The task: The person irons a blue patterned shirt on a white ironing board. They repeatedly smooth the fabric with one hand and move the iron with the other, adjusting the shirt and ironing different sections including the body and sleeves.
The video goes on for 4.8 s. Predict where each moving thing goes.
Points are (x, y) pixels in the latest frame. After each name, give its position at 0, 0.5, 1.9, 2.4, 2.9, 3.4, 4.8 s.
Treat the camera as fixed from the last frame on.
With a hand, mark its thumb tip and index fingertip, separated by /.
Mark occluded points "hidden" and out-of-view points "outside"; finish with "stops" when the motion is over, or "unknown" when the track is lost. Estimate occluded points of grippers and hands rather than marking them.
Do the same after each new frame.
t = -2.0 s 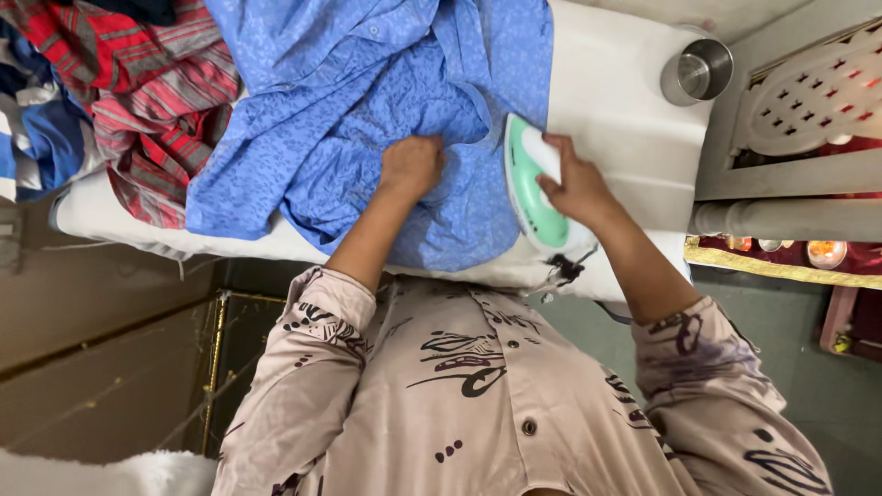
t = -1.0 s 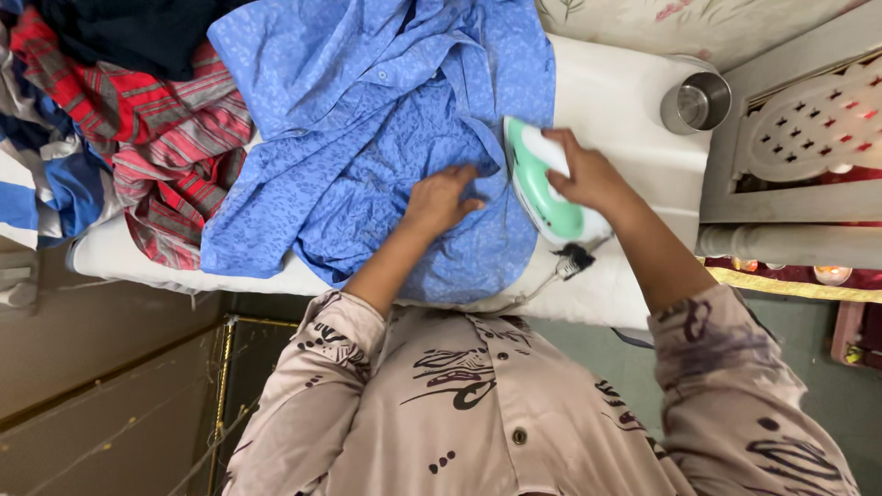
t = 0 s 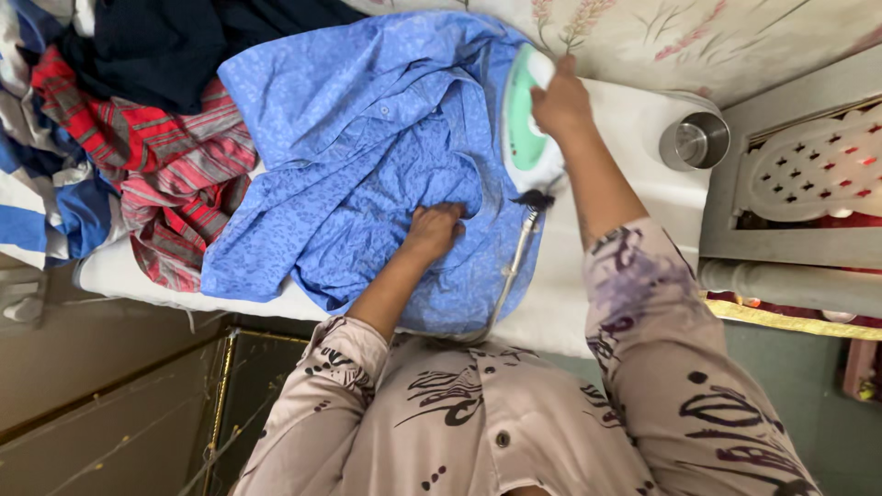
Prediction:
green and white iron: (532, 121) (539, 193) (508, 304) (508, 300) (528, 312) (547, 273) (616, 219)
blue patterned shirt: (383, 165) (384, 174) (389, 198) (386, 205) (389, 203) (389, 198) (390, 190)
left hand: (459, 228)/(461, 212) (456, 227)/(457, 211) (454, 224)/(452, 216) (461, 225)/(459, 225) (446, 220)/(450, 221) (473, 233)/(463, 218) (511, 279)/(512, 272)
right hand: (533, 87)/(574, 53) (540, 172)/(574, 142) (519, 315)/(511, 287) (519, 316)/(503, 286) (541, 331)/(517, 304) (550, 271)/(556, 232) (624, 215)/(644, 174)

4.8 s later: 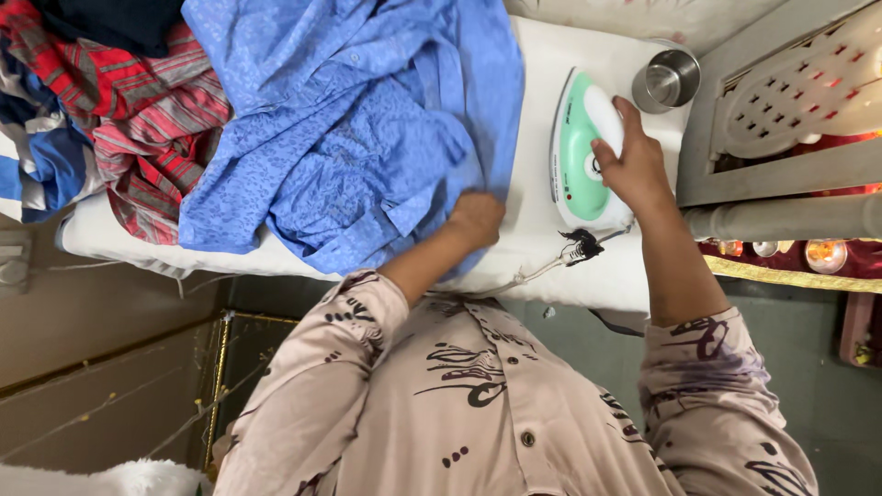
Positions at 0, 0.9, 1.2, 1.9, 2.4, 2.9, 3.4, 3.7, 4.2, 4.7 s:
green and white iron: (587, 152) (557, 160) (570, 141) (663, 55) (673, 134) (667, 141) (669, 136) (644, 116) stops
blue patterned shirt: (361, 135) (379, 145) (376, 148) (382, 139) (392, 145) (379, 157) (366, 165) (354, 163) (366, 148) (379, 75)
left hand: (487, 228)/(489, 222) (483, 176)/(437, 131) (486, 176)/(451, 143) (441, 120)/(436, 91) (410, 85)/(415, 56) (391, 80)/(397, 49) (442, 72)/(444, 68) (397, 36)/(403, 28) outside outside
right hand: (595, 147)/(616, 103) (560, 153)/(575, 110) (579, 131)/(600, 93) (649, 79)/(709, 51) (632, 158)/(675, 150) (618, 159)/(663, 142) (621, 151)/(696, 121) (628, 150)/(713, 135) (460, 134)/(480, 87) (520, 50)/(503, 26)

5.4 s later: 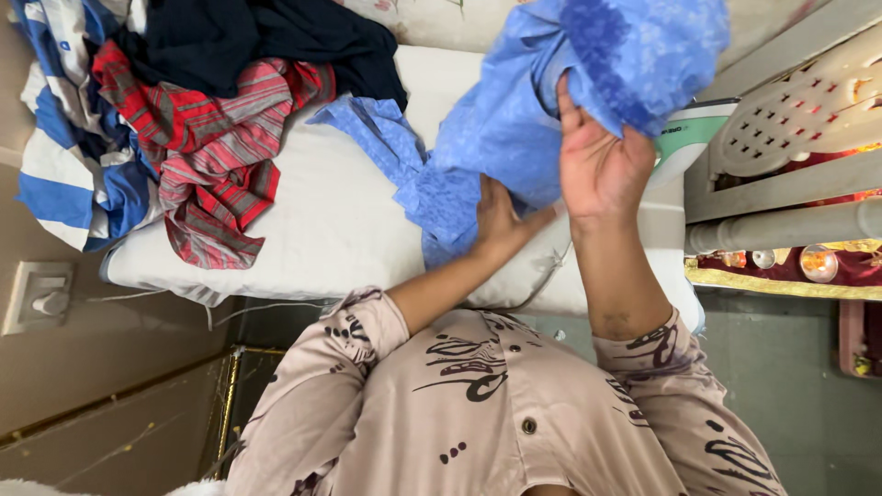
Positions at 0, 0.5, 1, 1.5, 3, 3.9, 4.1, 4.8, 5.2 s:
blue patterned shirt: (537, 110) (529, 113) (437, 108) (431, 111) (421, 111) (444, 39) (446, 53) (414, 152) (402, 172)
left hand: (551, 209)/(502, 172) (343, 40)/(340, 57) (439, 169)/(433, 159) (435, 164)/(432, 164) (247, 106)/(245, 68) (244, 37)/(256, 47) unknown
right hand: (634, 111)/(643, 67) (794, 111)/(790, 69) (507, 176)/(509, 165) (523, 169)/(518, 161) (603, 129)/(628, 124) outside (747, 0)/outside (566, 229)/(553, 212) (547, 257)/(534, 248)

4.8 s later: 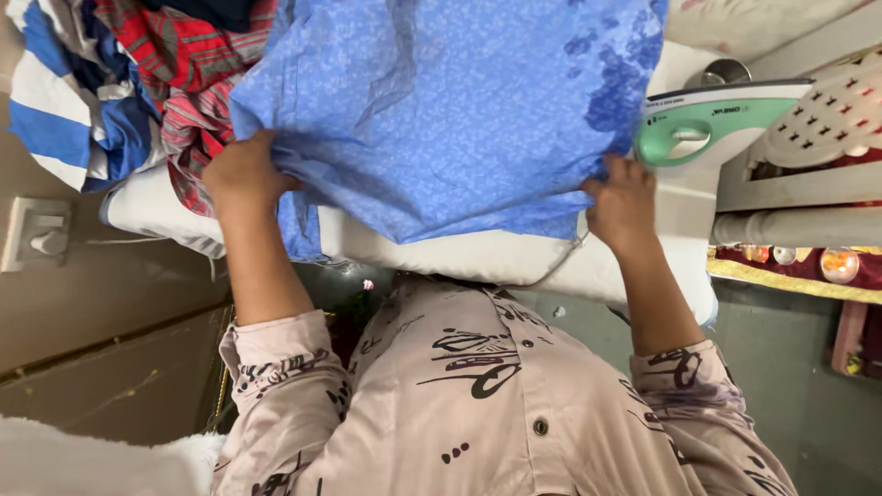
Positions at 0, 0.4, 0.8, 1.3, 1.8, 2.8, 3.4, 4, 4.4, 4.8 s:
green and white iron: (710, 124) (710, 124) (710, 124) (710, 124) (710, 124) (710, 133) (731, 176) (504, 219) (485, 153) (469, 163)
blue patterned shirt: (448, 110) (434, 130) (434, 130) (406, 106) (397, 95) (428, 135) (411, 155) (412, 145) stops
left hand: (299, 187)/(272, 142) (460, 188)/(448, 166) (557, 240)/(545, 174) (438, 104)/(445, 95) (430, 102)/(437, 92) (550, 226)/(548, 216) (552, 290)/(556, 287) (382, 197)/(331, 163) (374, 196)/(323, 161) (368, 191)/(327, 157)
right hand: (595, 211)/(584, 192) (569, 238)/(557, 227) (577, 188)/(586, 168) (544, 186)/(593, 157) (638, 69)/(657, 64) (663, 165)/(694, 148) (718, 172)/(740, 155) (509, 203)/(510, 163) (501, 141)/(509, 96) (490, 160)/(493, 117)

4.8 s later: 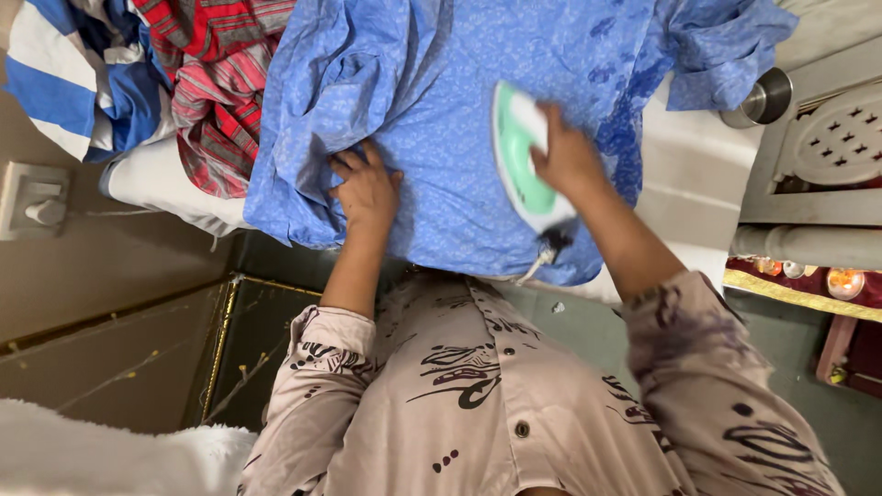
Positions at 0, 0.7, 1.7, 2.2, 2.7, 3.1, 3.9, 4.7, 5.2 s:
green and white iron: (529, 156) (502, 141) (481, 245) (525, 210) (589, 163) (600, 176) (583, 254) (577, 253) (596, 181)
blue patterned shirt: (448, 131) (446, 130) (494, 129) (493, 142) stops
left hand: (400, 176)/(360, 137) (373, 171)/(364, 146) (323, 180)/(289, 168) (430, 169)/(440, 136) (475, 174)/(455, 130) (485, 169)/(460, 126) (494, 169)/(477, 126) (484, 150)/(483, 129) (458, 145)/(455, 123)
right hand: (533, 154)/(540, 109) (506, 134)/(504, 87) (500, 250)/(463, 228) (540, 214)/(528, 173) (598, 162)/(613, 117) (610, 172)/(633, 133) (605, 264)/(605, 224) (596, 271)/(574, 239) (604, 182)/(614, 139)

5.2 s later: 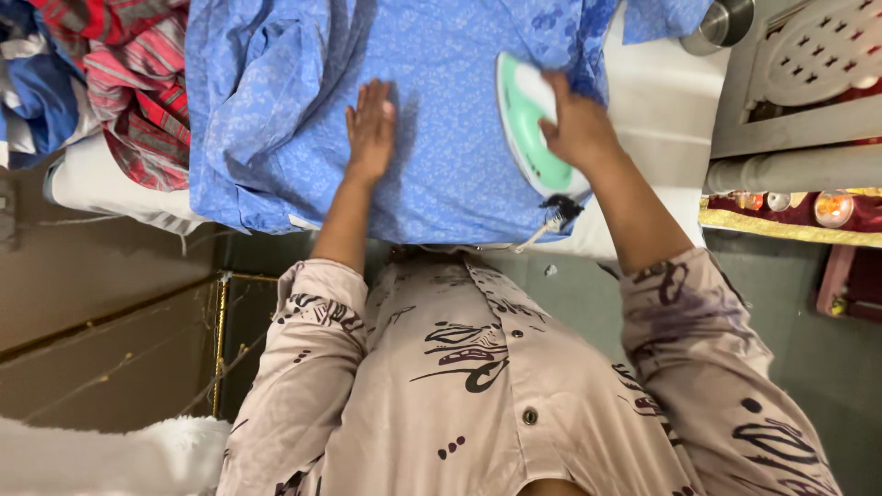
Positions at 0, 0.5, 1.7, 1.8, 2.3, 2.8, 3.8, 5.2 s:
green and white iron: (535, 128) (633, 144) (622, 140) (616, 153) (661, 145) (632, 162) (698, 125) (513, 159)
blue patterned shirt: (400, 107) (400, 107) (353, 73) (354, 73) (373, 74) (376, 65) (376, 63) (387, 83)
left hand: (388, 104)/(386, 83) (494, 124)/(499, 89) (454, 126)/(459, 108) (472, 149)/(486, 129) (496, 42)/(488, 17) (528, 29)/(505, 20) (521, 152)/(532, 131) (381, 107)/(374, 72)
right hand: (539, 128)/(543, 80) (641, 166)/(680, 111) (629, 152)/(655, 97) (626, 161)/(647, 108) (667, 162)/(708, 115) (640, 173)/(670, 125) (700, 157)/(758, 120) (521, 164)/(513, 111)

